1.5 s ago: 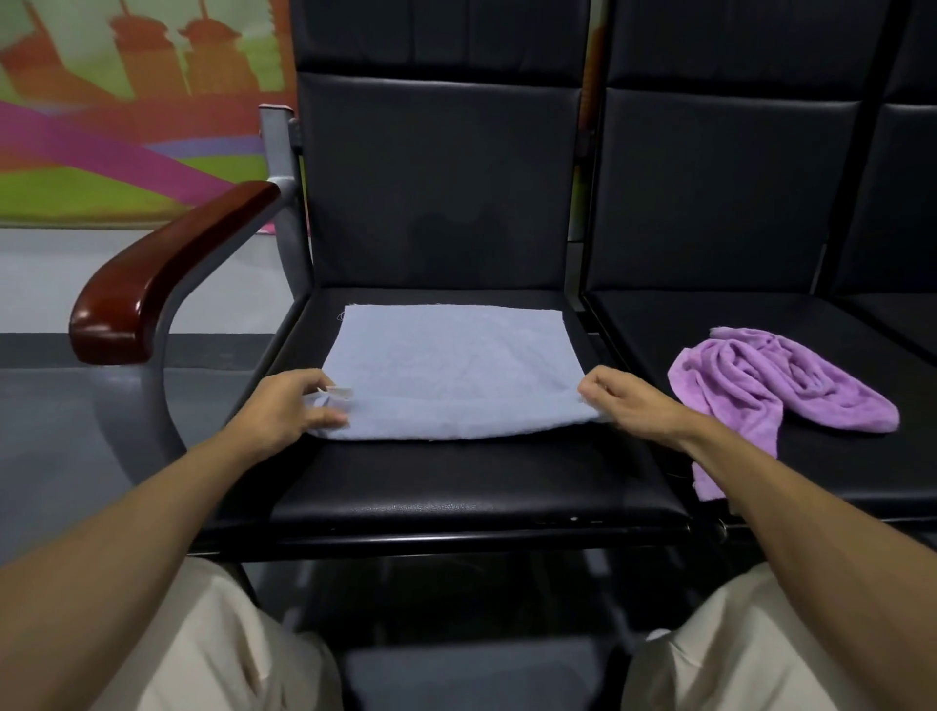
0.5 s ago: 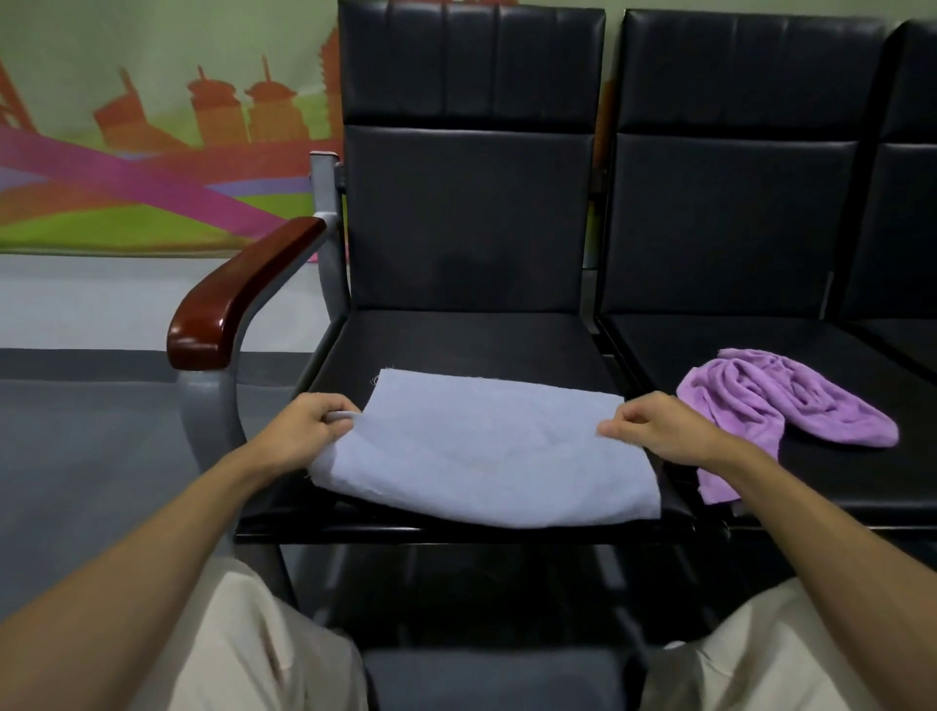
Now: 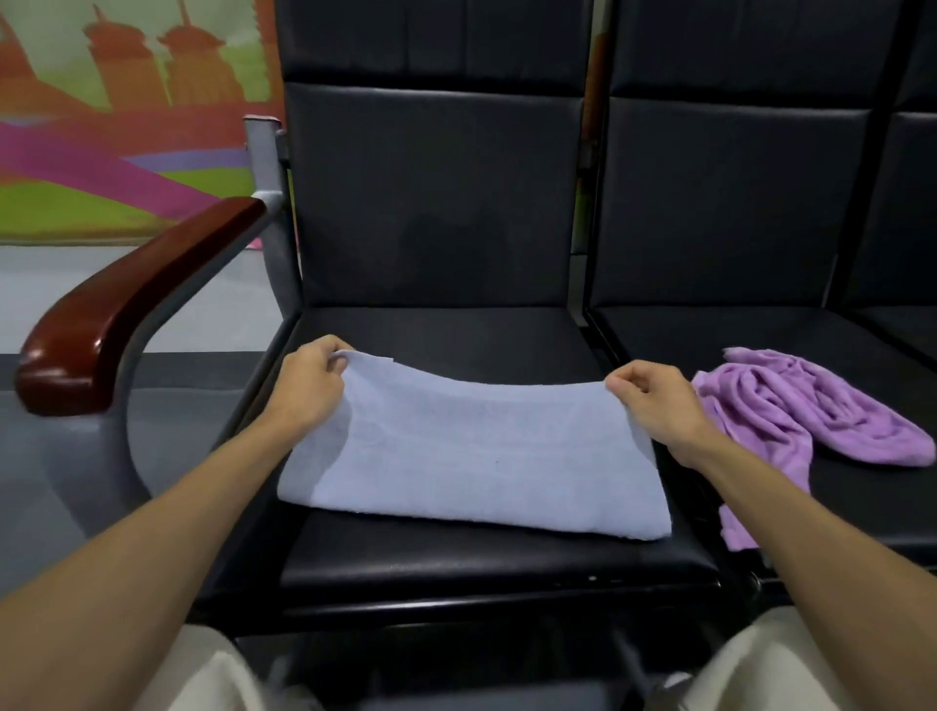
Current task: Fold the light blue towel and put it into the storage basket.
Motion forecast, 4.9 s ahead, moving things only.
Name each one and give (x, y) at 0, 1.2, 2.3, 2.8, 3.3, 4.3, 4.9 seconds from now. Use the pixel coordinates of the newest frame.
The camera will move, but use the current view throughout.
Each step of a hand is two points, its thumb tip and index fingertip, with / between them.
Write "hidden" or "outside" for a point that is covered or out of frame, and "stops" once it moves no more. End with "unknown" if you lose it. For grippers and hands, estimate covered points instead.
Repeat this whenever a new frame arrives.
light blue towel: (476, 449) (442, 493) (529, 491) (471, 473) (478, 450) (477, 457) (472, 482)
left hand: (332, 357)/(353, 362) (358, 376)/(365, 373) (467, 460)/(482, 454) (405, 511)/(428, 472) (417, 456)/(417, 451) (436, 420)/(388, 426) (443, 425)/(453, 383)
right hand: (610, 381)/(604, 389) (505, 419)/(500, 394) (544, 450)/(578, 474) (502, 427)/(486, 403) (528, 486)/(513, 455) (528, 447)/(525, 437) (530, 492)/(505, 454)

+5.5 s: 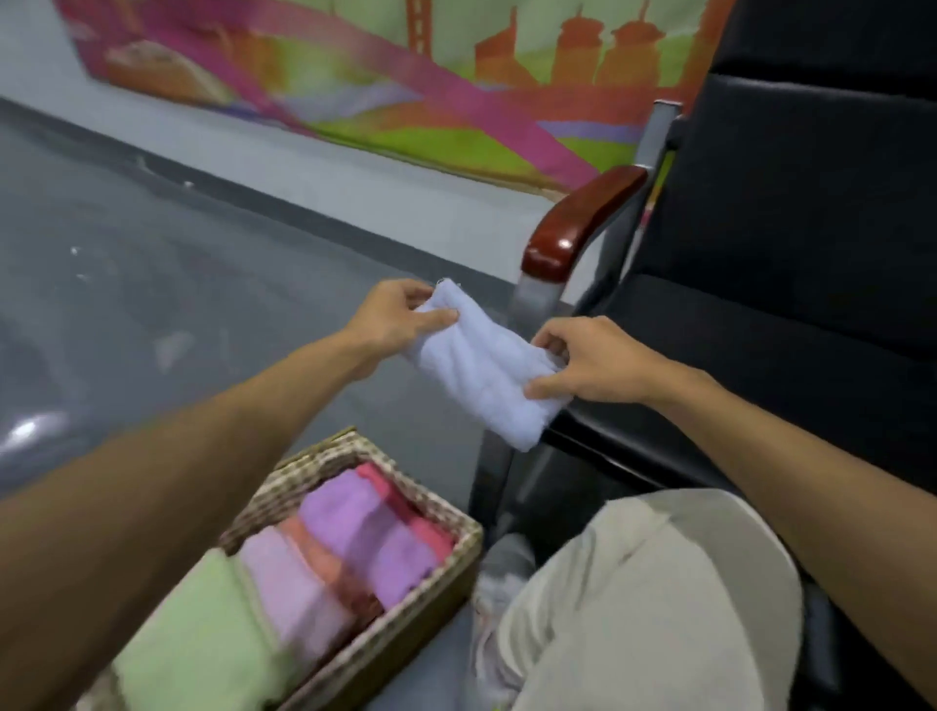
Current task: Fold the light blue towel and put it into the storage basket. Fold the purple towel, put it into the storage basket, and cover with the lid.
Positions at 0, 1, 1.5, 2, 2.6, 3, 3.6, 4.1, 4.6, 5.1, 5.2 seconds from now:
light blue towel: (483, 367) (316, 570) (382, 593) hidden hidden hidden hidden hidden hidden hidden hidden
purple towel: outside outside outside outside outside outside (886, 471) (875, 466) (826, 421) (799, 446) (797, 447)
left hand: (456, 313)/(443, 307) (312, 519)/(311, 495) (653, 406)/(668, 404) outside outside outside (745, 417)/(738, 418) (840, 406)/(814, 418) (709, 301)/(702, 310) (700, 377)/(685, 391) (698, 378)/(677, 395)
right hand: (522, 390)/(529, 361) (360, 571)/(367, 548) (773, 424)/(760, 422) outside outside outside (909, 502)/outside outside outside (909, 481)/outside (909, 494)/(928, 513)

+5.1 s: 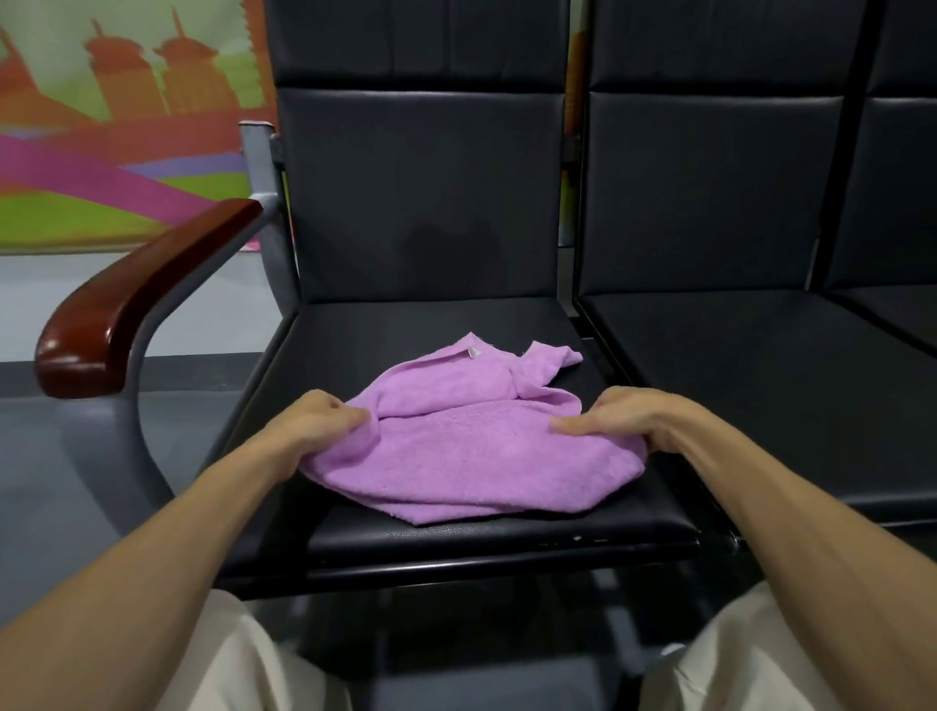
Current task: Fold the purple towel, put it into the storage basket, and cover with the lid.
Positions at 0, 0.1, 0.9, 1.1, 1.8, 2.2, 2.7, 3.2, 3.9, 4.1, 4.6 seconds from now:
purple towel: (471, 437) (468, 439) (457, 417) (455, 425) (450, 396) (431, 169) (366, 237) (432, 248) (378, 333) (411, 393) (445, 428)
left hand: (362, 415)/(357, 435) (362, 416)/(352, 442) (323, 351)/(337, 380) (336, 351)/(339, 370) (293, 306)/(307, 320) outside outside (118, 2)/(109, 26) outside (148, 90)/(150, 127) (333, 304)/(340, 309)
right hand: (547, 430)/(583, 443) (552, 440)/(571, 446) (592, 356)/(585, 301) (573, 339)/(565, 335) (611, 293)/(601, 262) outside outside outside (774, 32)/outside (674, 119)/(695, 88) (568, 298)/(561, 297)

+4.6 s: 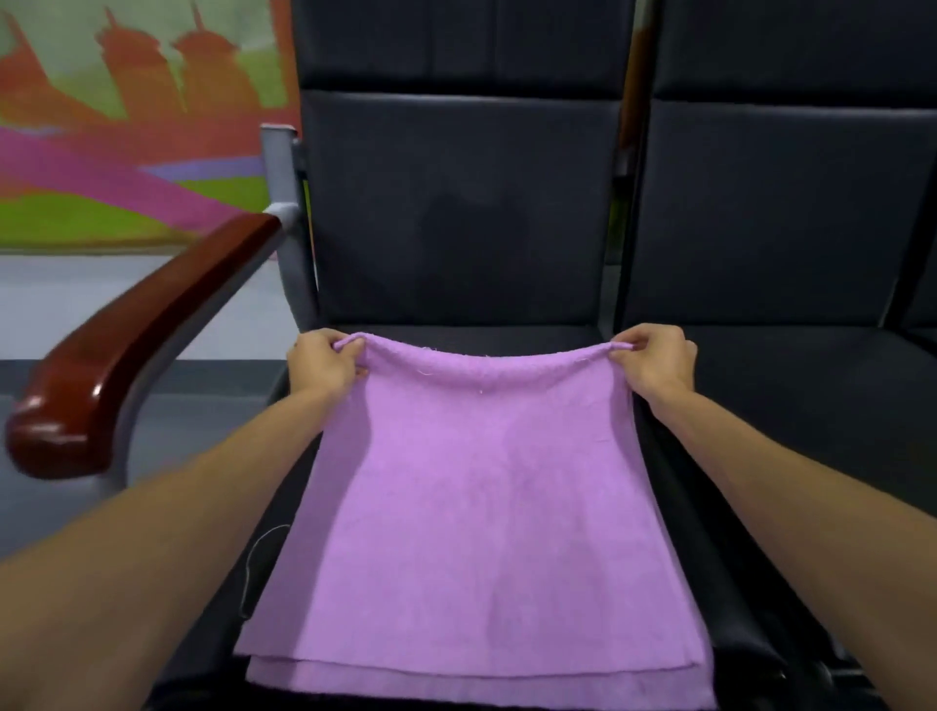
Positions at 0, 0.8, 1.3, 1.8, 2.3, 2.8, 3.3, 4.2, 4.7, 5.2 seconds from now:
purple towel: (483, 520) (482, 491) (484, 496) (480, 514) (487, 482) (476, 495) (478, 535) (476, 524) (466, 528) (537, 536)
left hand: (355, 341)/(362, 348) (376, 568)/(365, 562) (342, 518)/(341, 535) (342, 626)/(344, 601) (362, 518)/(361, 520) (310, 530)/(309, 527) (265, 524)/(292, 549) (344, 441)/(342, 429) (323, 506)/(297, 514) (470, 435)/(471, 429)
right hand: (621, 345)/(613, 342) (594, 562)/(599, 556) (621, 524)/(607, 524) (627, 658)/(628, 614) (641, 544)/(616, 540) (602, 555)/(635, 559) (664, 537)/(651, 532) (596, 462)/(590, 457) (528, 491)/(519, 490) (651, 461)/(640, 466)

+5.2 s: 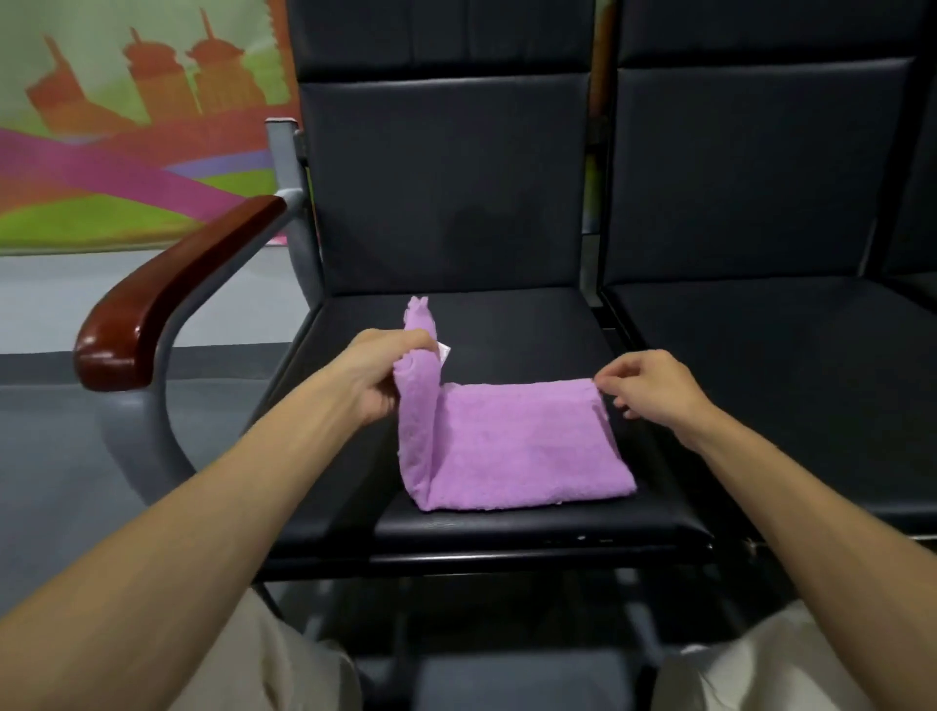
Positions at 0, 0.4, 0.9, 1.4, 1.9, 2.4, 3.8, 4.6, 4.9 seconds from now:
purple towel: (498, 437) (539, 451) (529, 450) (488, 431) (491, 409) (482, 434) outside outside outside
left hand: (438, 354)/(441, 352) (585, 416)/(586, 417) (481, 419)/(501, 424) (422, 483)/(447, 440) (428, 432)/(443, 407) (423, 390)/(420, 389) outside outside outside
right hand: (604, 381)/(594, 384) (637, 394)/(632, 399) (566, 433)/(563, 449) (515, 429)/(503, 403) (537, 443)/(533, 418) (538, 422)/(530, 425) (43, 583)/(77, 567) outside outside

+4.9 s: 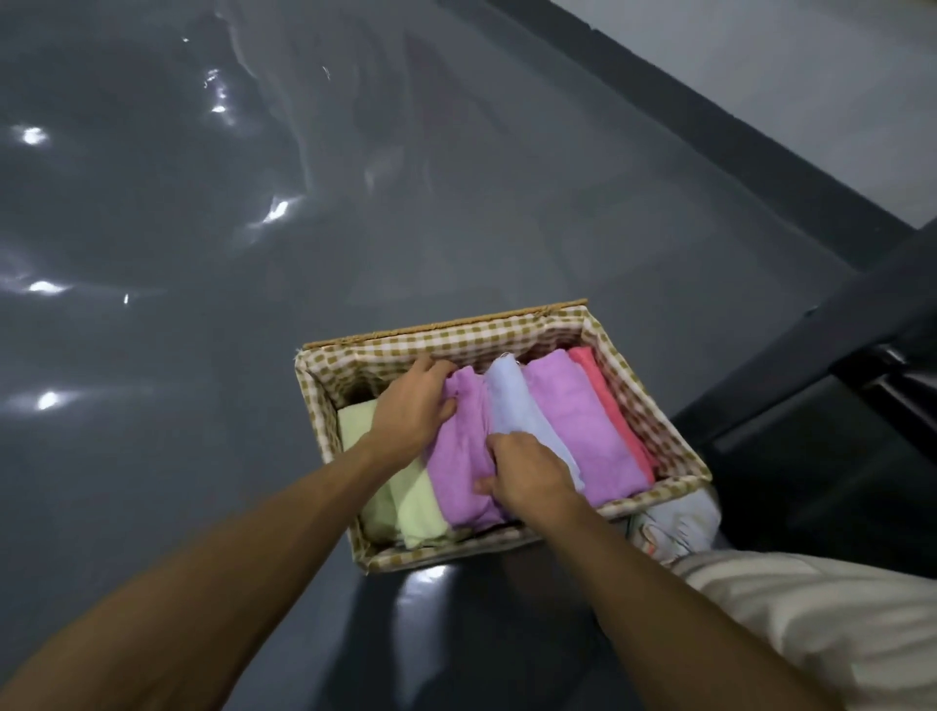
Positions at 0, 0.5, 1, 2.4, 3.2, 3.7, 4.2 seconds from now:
woven basket lid: (444, 321) (444, 321) (451, 314) (462, 227) (485, 416) (481, 426) (468, 423)
left hand: (456, 396)/(453, 368) (370, 331)/(369, 334) (322, 341)/(330, 357) (326, 211)/(293, 132) (510, 503)/(528, 430) (511, 515)/(530, 477) (532, 483)/(529, 473)
right hand: (475, 472)/(486, 448) (553, 387)/(564, 406) (569, 284)/(590, 304) (588, 150)/(667, 100) (585, 464)/(560, 423) (580, 496)/(542, 461) (607, 474)/(593, 460)

